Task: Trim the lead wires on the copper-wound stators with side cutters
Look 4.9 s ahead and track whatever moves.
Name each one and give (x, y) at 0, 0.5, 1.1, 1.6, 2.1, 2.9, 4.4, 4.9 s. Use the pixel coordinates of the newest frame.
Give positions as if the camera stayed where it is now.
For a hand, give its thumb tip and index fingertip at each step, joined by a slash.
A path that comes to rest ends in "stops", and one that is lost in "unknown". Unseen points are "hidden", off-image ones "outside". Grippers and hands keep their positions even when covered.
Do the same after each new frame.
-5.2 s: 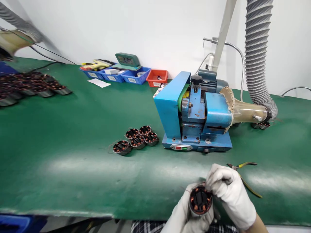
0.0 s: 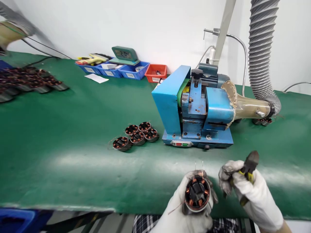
yellow-handled side cutters: (248, 172) (264, 152) (228, 188) (239, 177) (222, 218) (224, 210) (262, 134) (262, 145)
copper-wound stator: (197, 194) (201, 210) (200, 212) (199, 213) (202, 194) (213, 186) hidden hidden
left hand: (201, 172)/(203, 184) (192, 184)/(196, 191) (209, 193)/(212, 193) (202, 205)/(205, 196) (199, 178)/(206, 169) (198, 177)/(196, 170) unknown
right hand: (229, 180)/(222, 181) (246, 153)/(242, 157) (219, 197)/(209, 191) (224, 184)/(231, 192) (207, 212)/(198, 197) (228, 200)/(211, 186) (258, 135)/(259, 134) unknown

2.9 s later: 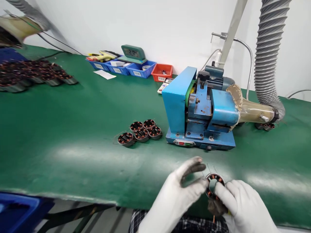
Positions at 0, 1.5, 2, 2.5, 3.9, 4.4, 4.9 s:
yellow-handled side cutters: (226, 210) (264, 139) (267, 151) (271, 165) stops
copper-wound stator: (155, 133) (155, 133) (155, 133) (172, 168) (183, 179) (182, 181) (191, 179)
right hand: (229, 202)/(213, 186) (261, 140)/(262, 139) unknown

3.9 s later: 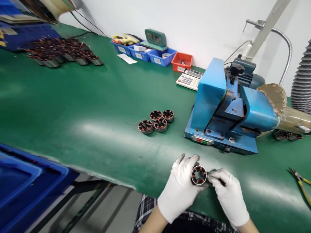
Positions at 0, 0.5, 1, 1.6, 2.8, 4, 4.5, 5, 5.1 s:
yellow-handled side cutters: (301, 181) (301, 181) (301, 181) (301, 181) (301, 181) (301, 181) (301, 181) (293, 194) (291, 198)
copper-wound stator: (199, 175) (200, 177) (207, 176) (209, 177) (218, 188) (203, 181) (209, 182) (229, 181) (230, 182)
left hand: (202, 184)/(199, 160) (208, 192)/(204, 160) (207, 182)/(212, 170) (207, 180)/(212, 178) (218, 206)/(230, 192) (205, 191)/(208, 172) (211, 193)/(212, 174) (233, 182)/(232, 187) (234, 183)/(232, 189)
right hand: (211, 177)/(209, 181) (238, 172)/(234, 166) unknown

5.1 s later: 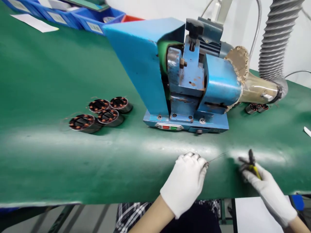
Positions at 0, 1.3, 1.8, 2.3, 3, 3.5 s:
yellow-handled side cutters: (254, 168) (220, 182) (237, 171) (239, 164) (241, 155) (241, 155)
copper-wound stator: (202, 166) (202, 168) (201, 167) (196, 170) (195, 183) (195, 194)
left hand: (205, 166)/(205, 171) (203, 170)/(206, 170) (203, 165)/(205, 168) (182, 179)/(179, 150) (197, 199)/(204, 167) (193, 171)/(200, 184)
right hand: (245, 171)/(241, 164) (215, 190)/(218, 197) (230, 170)/(228, 173) unknown

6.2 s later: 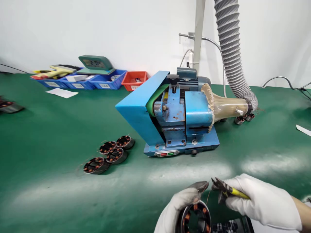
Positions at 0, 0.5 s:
yellow-handled side cutters: (229, 190) (231, 199)
copper-wound stator: (196, 219) (194, 227)
left hand: (197, 202)/(199, 199) (198, 204)/(201, 208)
right hand: (228, 202)/(224, 205) (228, 211)/(225, 208)

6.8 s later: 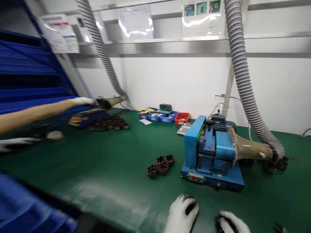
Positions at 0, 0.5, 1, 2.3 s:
copper-wound stator: (163, 168) (163, 169) (207, 203) (225, 213)
left hand: (193, 205)/(195, 205) (166, 180)/(162, 170) (198, 211)/(203, 208) outside/(224, 196)

